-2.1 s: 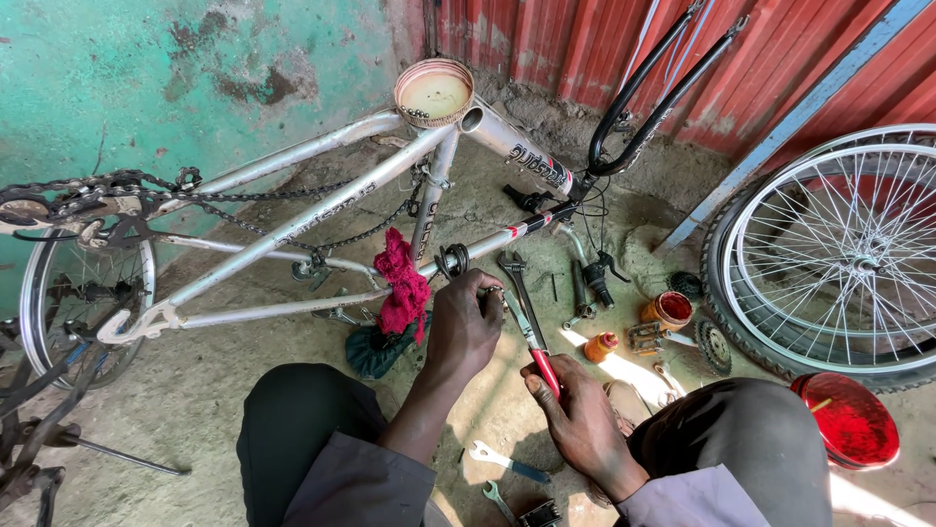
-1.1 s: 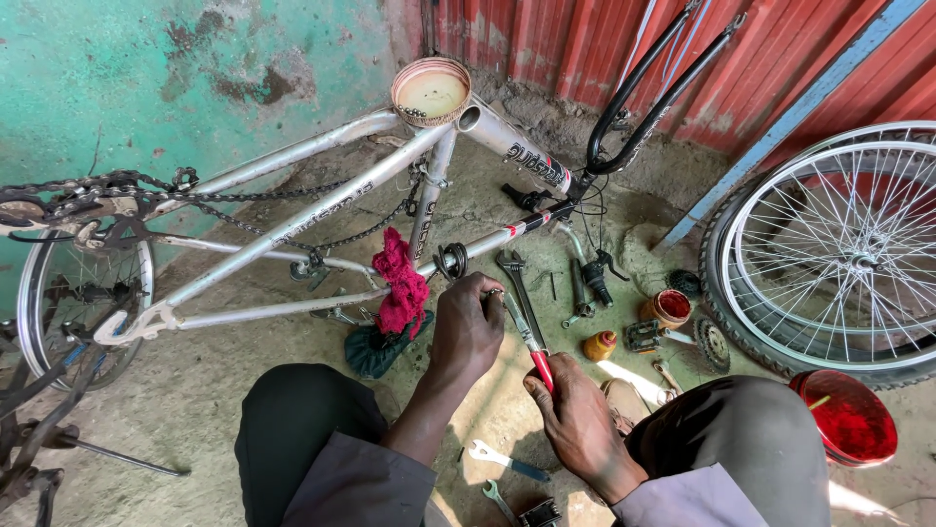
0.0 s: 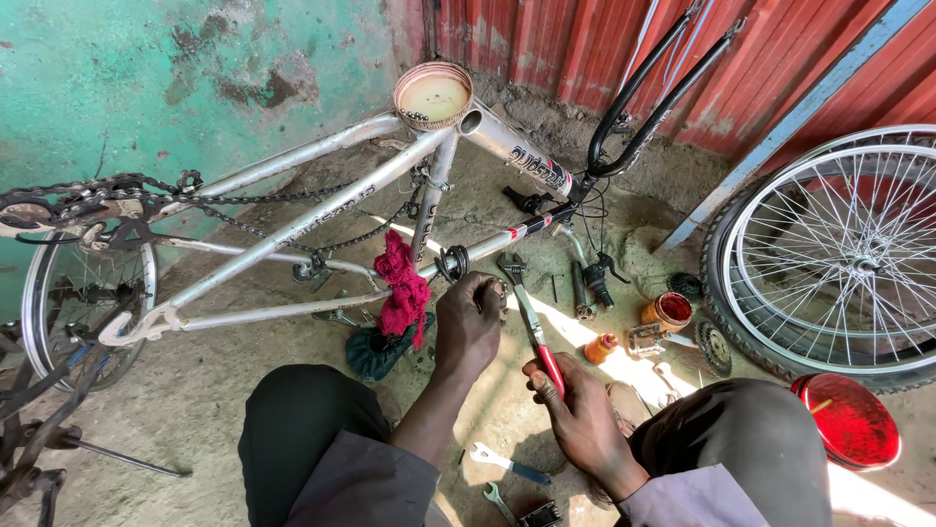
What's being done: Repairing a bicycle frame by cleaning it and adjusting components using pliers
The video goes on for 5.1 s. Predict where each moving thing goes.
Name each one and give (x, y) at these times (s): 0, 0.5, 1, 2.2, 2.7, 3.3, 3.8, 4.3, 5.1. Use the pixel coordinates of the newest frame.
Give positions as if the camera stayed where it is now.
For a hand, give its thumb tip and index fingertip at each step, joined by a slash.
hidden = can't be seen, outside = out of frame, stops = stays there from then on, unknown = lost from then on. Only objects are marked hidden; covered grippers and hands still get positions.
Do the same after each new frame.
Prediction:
small metal bearing ring: (497, 291) (496, 294) (496, 295) (500, 299) (499, 294) (495, 293) (495, 297) (501, 299) (510, 311)
left hand: (495, 294)/(501, 294) (496, 297)/(499, 296) (497, 299)/(501, 300) (500, 300)/(505, 303) (497, 300)/(507, 292) (495, 297)/(499, 299) (491, 300)/(500, 293) (499, 304)/(507, 299) (505, 314)/(511, 309)
right hand: (532, 376)/(528, 375) (529, 377)/(531, 377) (532, 381)/(535, 375) (533, 381)/(549, 380) (530, 380)/(536, 377) (529, 377)/(535, 377) (530, 379)/(537, 376) (534, 383)/(544, 375) (538, 389)/(538, 385)

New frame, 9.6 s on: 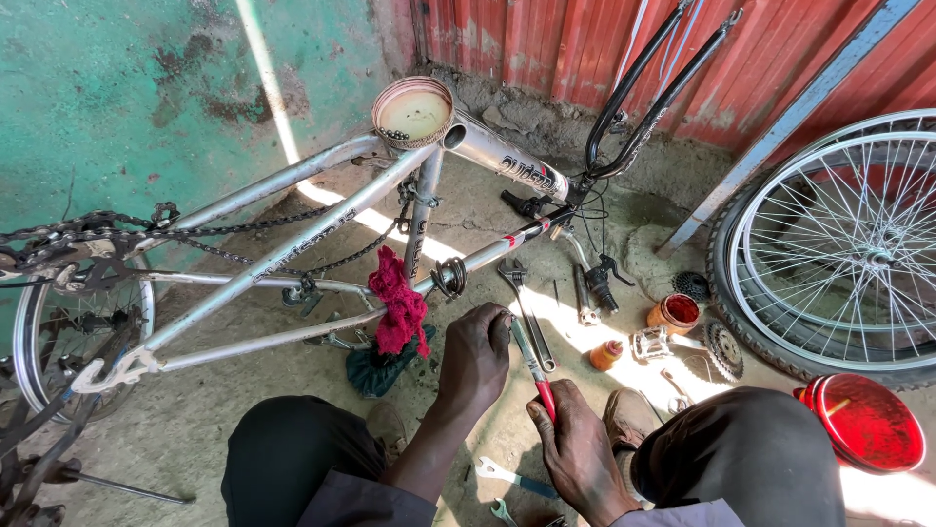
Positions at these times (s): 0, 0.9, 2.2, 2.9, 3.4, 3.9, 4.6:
left hand: (504, 322)/(505, 326) (497, 321)/(503, 323) (493, 323)/(504, 319) (492, 321)/(498, 318) (498, 321)/(501, 319) (500, 322)/(504, 317) (506, 327)/(512, 303)

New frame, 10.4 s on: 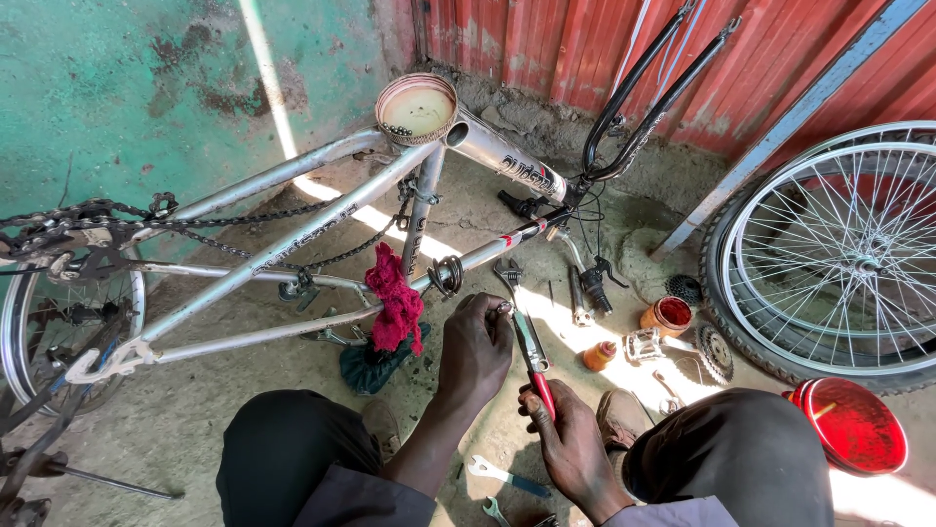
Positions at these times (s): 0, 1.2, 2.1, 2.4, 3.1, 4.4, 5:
left hand: (504, 320)/(504, 313) (507, 322)/(509, 317) (505, 320)/(506, 314) (509, 319)/(511, 314) (568, 404)/(569, 408) (501, 314)/(501, 323) (503, 315)/(501, 320)
right hand: (526, 398)/(523, 397) (527, 400)/(525, 405) (530, 396)/(518, 398) (528, 397)/(521, 399) (550, 416)/(542, 407) (527, 395)/(527, 405) (526, 398)/(527, 400)

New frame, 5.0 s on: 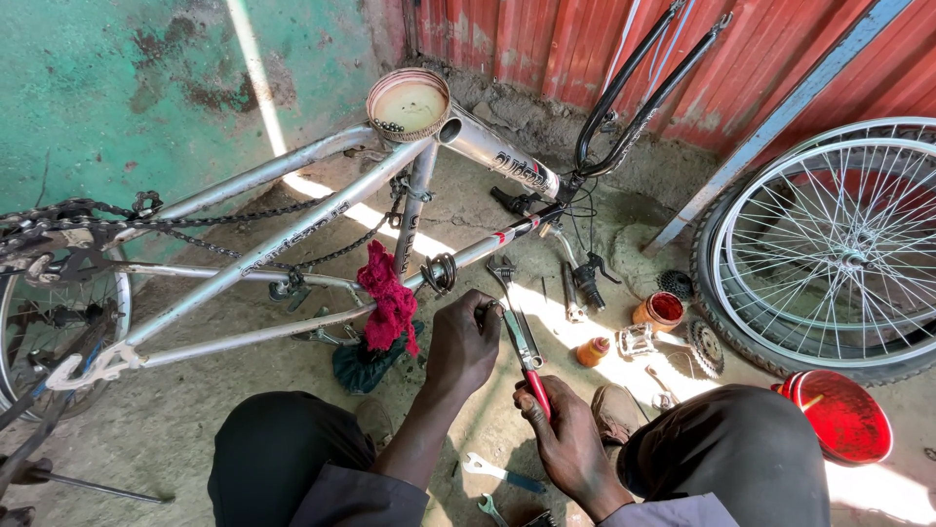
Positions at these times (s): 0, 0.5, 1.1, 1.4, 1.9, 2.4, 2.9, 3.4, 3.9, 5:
right hand: (520, 395)/(520, 397) (520, 395)/(520, 398) (520, 394)/(520, 400) (520, 397)/(514, 396) (520, 395)/(521, 403) (524, 395)/(530, 406) (524, 398)/(534, 406) (524, 398)/(535, 406) (526, 397)/(536, 407) (523, 390)/(526, 394)

